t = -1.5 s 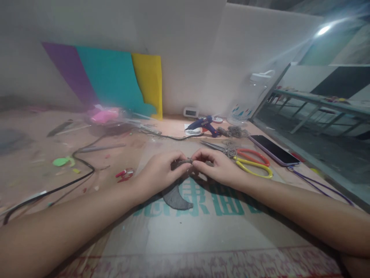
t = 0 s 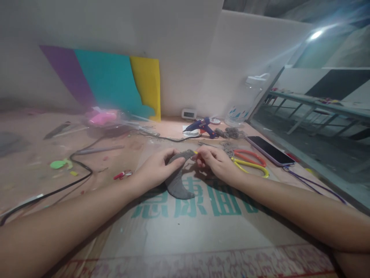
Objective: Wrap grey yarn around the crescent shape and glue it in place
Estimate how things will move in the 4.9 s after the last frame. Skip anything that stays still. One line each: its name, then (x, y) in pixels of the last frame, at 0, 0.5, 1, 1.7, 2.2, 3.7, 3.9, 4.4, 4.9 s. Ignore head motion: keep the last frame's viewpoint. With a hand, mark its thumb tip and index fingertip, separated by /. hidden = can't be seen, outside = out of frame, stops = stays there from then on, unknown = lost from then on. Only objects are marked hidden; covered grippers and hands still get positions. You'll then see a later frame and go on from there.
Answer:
right hand: (197, 149)/(195, 160) (198, 157)/(189, 153) (193, 158)/(190, 154) (195, 158)/(196, 154) (194, 158)/(194, 155) (197, 151)/(197, 158) stops

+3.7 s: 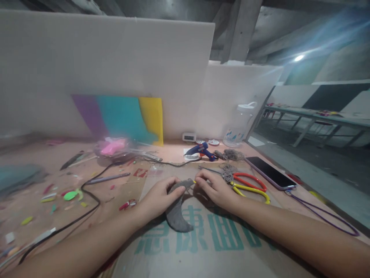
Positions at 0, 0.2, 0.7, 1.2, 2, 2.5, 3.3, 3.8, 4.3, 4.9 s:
grey yarn-wrapped crescent: (175, 203) (175, 203) (175, 204) (175, 200) (175, 203) (183, 182) (189, 175) (187, 175) (183, 179) (182, 177)
left hand: (185, 187)/(183, 191) (185, 188)/(183, 191) (186, 188)/(183, 191) (184, 185)/(183, 187) (185, 188)/(185, 189) (185, 186)/(182, 190) (179, 176)/(177, 186) (179, 176)/(177, 181) (186, 189)/(180, 198) (189, 192)/(180, 199)
right hand: (196, 178)/(197, 185) (196, 179)/(196, 184) (196, 178)/(197, 185) (196, 180)/(197, 186) (193, 188)/(188, 181) (199, 172)/(199, 179) (194, 179)/(197, 181) (192, 181)/(194, 182) (190, 185)/(194, 192) (190, 187)/(195, 195)

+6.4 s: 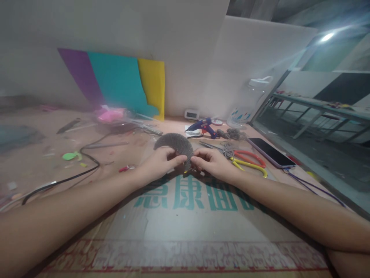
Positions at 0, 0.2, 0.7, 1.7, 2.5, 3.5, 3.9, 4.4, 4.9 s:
grey yarn-wrapped crescent: (178, 143) (180, 140) (177, 157) (174, 151) (173, 153) (173, 151) stops
left hand: (187, 157)/(180, 167) (185, 156)/(184, 159) unknown
right hand: (190, 159)/(193, 166) (193, 154)/(196, 160) (195, 154)/(200, 159) (195, 151)/(195, 151) (194, 156)/(191, 155) (197, 149)/(197, 152) (197, 151)/(196, 154) (200, 145)/(196, 152) (199, 149)/(198, 148)

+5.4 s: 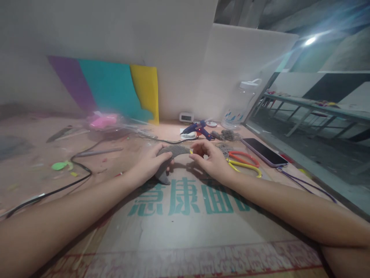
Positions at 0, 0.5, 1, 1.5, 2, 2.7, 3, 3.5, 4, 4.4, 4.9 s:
grey yarn-wrapped crescent: (166, 154) (166, 156) (166, 155) (165, 154) (175, 147) (178, 151) (183, 144) (177, 144) stops
left hand: (175, 154)/(173, 153) (176, 155)/(173, 155) (176, 154)/(172, 153) (174, 152)/(173, 151) (164, 154)/(172, 157) (174, 161)/(179, 143) (178, 160)/(178, 171) (180, 162)/(175, 171) (181, 164)/(175, 174) (180, 162)/(177, 172) (179, 162)/(177, 172)
right hand: (190, 155)/(191, 150) (190, 156)/(190, 151) (191, 153)/(193, 152) (192, 153)/(193, 155) (193, 152)/(189, 155) (185, 165)/(188, 166) (187, 159)/(189, 162) (188, 158)/(186, 156) (187, 163)/(187, 164) (193, 155)/(193, 158) (193, 150)/(194, 155)

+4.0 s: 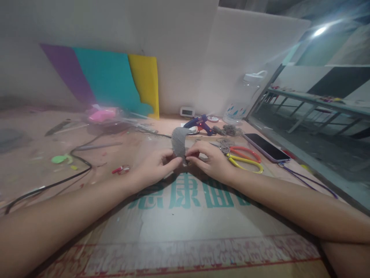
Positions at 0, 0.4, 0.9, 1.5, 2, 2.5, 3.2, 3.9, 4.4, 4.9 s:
grey yarn-wrapped crescent: (179, 141) (178, 140) (177, 140) (182, 140) (181, 142) (182, 141) (177, 140) (175, 139) (171, 137) (167, 132)
left hand: (182, 159)/(176, 169) (181, 157)/(177, 167) (180, 157)/(178, 166) (180, 161)/(173, 169) (181, 163)/(175, 170) (180, 161)/(173, 169) (178, 156)/(174, 165) (178, 153)/(172, 163) (176, 148)/(170, 159) (173, 145)/(168, 155)
right hand: (188, 158)/(188, 158) (194, 149)/(194, 153) (194, 145)/(195, 150) (190, 155)/(189, 154) (189, 158)/(188, 158) (191, 156)/(190, 157) (195, 147)/(197, 156) (193, 147)/(198, 157) (192, 147)/(188, 152) (199, 159)/(197, 164)

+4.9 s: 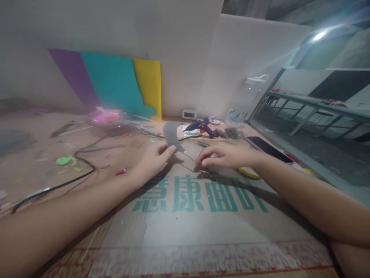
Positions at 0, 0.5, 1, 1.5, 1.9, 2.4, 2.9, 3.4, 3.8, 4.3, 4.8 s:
grey yarn-wrapped crescent: (170, 134) (174, 135) (171, 135) (167, 127) (162, 130) (161, 127) stops
blue hot glue gun: (200, 125) (202, 126) (207, 121) (209, 135) (207, 141) (206, 144) stops
left hand: (176, 147)/(170, 157) (178, 149)/(172, 160) (176, 148)/(172, 158) (172, 143)/(167, 153) (169, 139)/(166, 150) stops
right hand: (202, 162)/(200, 167) (211, 135)/(206, 126) (213, 132)/(213, 125) (203, 142)/(201, 144) (201, 148)/(201, 152) unknown

